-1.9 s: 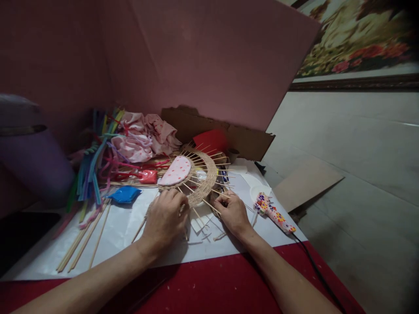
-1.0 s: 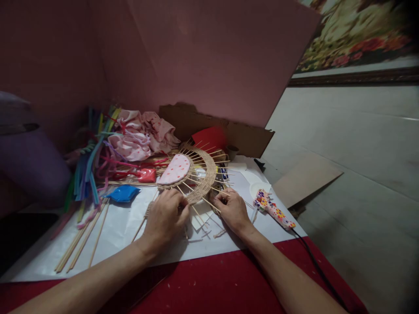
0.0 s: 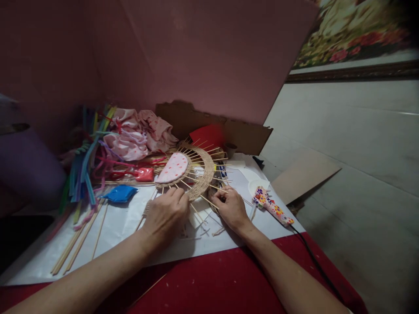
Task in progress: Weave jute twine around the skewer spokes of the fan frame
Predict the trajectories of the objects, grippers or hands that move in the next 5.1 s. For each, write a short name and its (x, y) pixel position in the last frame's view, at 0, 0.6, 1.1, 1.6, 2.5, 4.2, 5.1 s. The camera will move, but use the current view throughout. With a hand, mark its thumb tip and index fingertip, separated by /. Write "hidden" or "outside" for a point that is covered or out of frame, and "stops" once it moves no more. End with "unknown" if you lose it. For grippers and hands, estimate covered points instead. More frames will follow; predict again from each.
floral hot glue gun: (268, 203) (268, 203) (268, 203) (268, 201) (267, 200) (276, 198) hidden
white paper scrap: (257, 186) (257, 186) (257, 186) (257, 186) (257, 186) (257, 186) (255, 197)

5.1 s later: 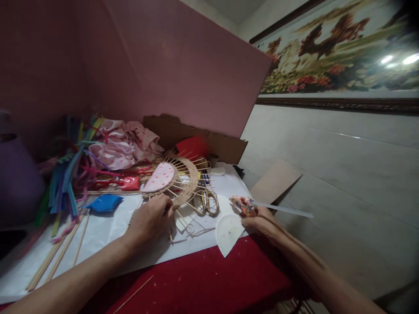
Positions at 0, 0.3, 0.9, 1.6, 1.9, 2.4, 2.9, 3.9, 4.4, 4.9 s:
floral hot glue gun: hidden hidden (265, 191) (197, 213) (195, 211) (192, 210) (192, 210) (193, 209) (194, 209) (200, 205)

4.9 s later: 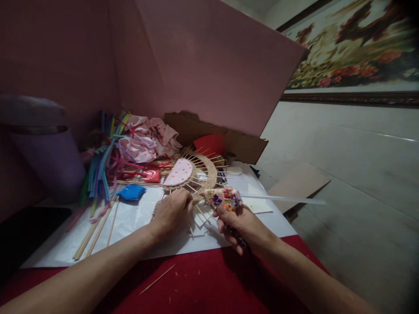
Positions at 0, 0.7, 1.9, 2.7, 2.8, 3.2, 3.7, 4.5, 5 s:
floral hot glue gun: (224, 201) (265, 206) (269, 202) (268, 208) stops
left hand: (191, 201)/(191, 205) (191, 200)/(190, 203) (191, 201)/(190, 205) (190, 200)/(189, 205) (190, 199)/(189, 203) (190, 194)/(189, 199) (192, 200)/(194, 201) (194, 200)/(197, 199) (195, 202)/(200, 200)
right hand: (220, 206)/(218, 219) (265, 213)/(264, 202) (271, 210)/(265, 199) (215, 217)/(208, 219) (219, 218)/(212, 217) (201, 202)/(199, 197) (197, 203)/(197, 193) (200, 203)/(201, 195) (200, 201)/(200, 194)

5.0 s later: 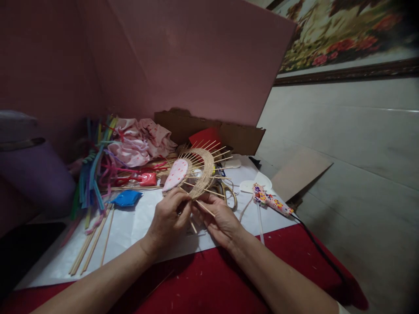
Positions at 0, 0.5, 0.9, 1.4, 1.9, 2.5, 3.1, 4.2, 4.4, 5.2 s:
left hand: (191, 203)/(196, 200) (192, 207)/(199, 205) (194, 208)/(193, 213) (176, 186)/(163, 206) (170, 181)/(175, 191) (171, 183)/(176, 188) (170, 184)/(175, 185) (172, 182)/(177, 180) stops
right hand: (195, 202)/(196, 193) (201, 195)/(196, 191) (199, 198)/(200, 194) (203, 194)/(202, 190) (203, 195)/(202, 191) (199, 202)/(199, 201) stops

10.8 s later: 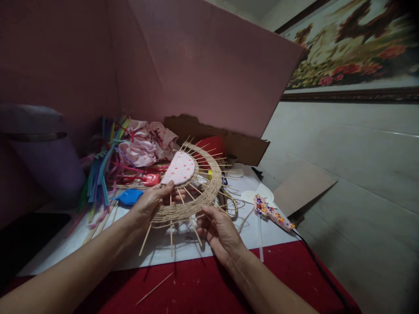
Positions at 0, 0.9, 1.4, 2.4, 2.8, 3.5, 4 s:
right hand: (204, 206)/(203, 208) (203, 205)/(202, 209) (211, 201)/(211, 204) (213, 201)/(215, 202) (221, 195)/(208, 203) (200, 206)/(200, 211) (201, 206)/(200, 212)

